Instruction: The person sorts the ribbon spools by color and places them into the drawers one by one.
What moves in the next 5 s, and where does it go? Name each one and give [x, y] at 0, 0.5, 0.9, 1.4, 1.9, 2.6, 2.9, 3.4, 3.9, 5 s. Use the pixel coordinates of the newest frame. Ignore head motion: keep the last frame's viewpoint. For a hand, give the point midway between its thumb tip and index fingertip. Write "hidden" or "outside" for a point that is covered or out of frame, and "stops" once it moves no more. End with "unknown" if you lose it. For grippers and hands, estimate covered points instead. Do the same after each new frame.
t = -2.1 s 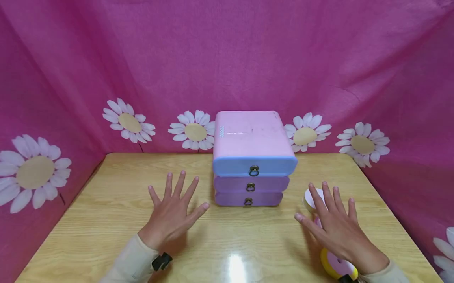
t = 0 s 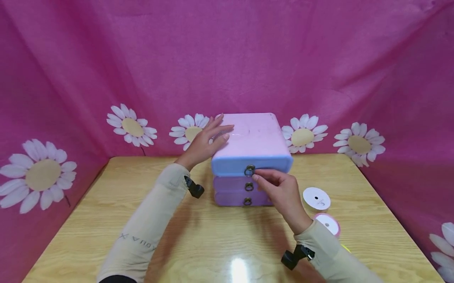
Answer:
blue drawer with ring pull: [252, 167] [252, 167] [252, 166] [252, 168] [254, 173] [255, 178] [256, 180] [257, 184] [258, 185] [259, 192]
right hand: [256, 174] [253, 174] [253, 172] [255, 173] [258, 180] [260, 191] [261, 193] [264, 200] [264, 202] [268, 215]

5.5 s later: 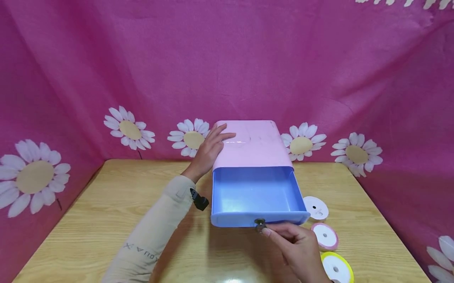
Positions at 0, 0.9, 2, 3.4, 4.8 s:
white ribbon spool: [315, 208] [315, 208] [314, 206] [320, 178] [271, 186]
right hand: [267, 227] [300, 222] [311, 203] [318, 186] [273, 192]

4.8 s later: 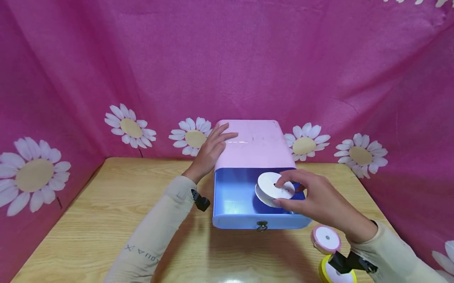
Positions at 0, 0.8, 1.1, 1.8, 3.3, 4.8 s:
white ribbon spool: [275, 189] [263, 188] [260, 187] [257, 184] [260, 178] [260, 178]
right hand: [276, 194] [265, 193] [264, 192] [261, 188] [279, 229] [266, 228]

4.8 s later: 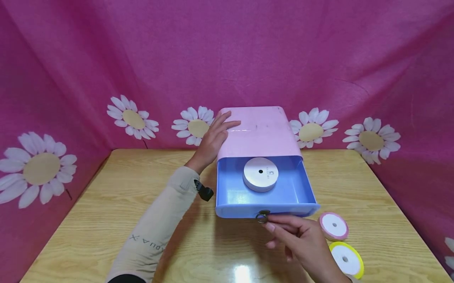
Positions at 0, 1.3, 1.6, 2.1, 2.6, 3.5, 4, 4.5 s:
blue drawer with ring pull: [265, 190] [265, 189] [265, 188] [264, 185] [265, 182] [264, 175] [263, 173] [262, 170]
right hand: [270, 219] [271, 213] [270, 210] [271, 201] [271, 194] [268, 185] [268, 180] [268, 175]

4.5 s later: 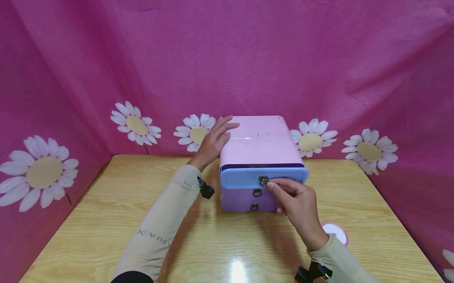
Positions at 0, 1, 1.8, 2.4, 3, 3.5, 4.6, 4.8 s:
right hand: [269, 182] [268, 175] [267, 181] [263, 193] [260, 194] [261, 194] [264, 199] [264, 200]

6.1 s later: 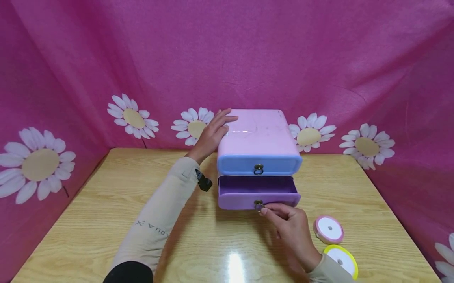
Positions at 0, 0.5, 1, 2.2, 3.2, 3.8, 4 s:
purple drawer with ring pull: [258, 195] [259, 196] [258, 197] [260, 205] [259, 208] stops
right hand: [264, 206] [264, 209] [264, 211] [268, 228] [267, 236] stops

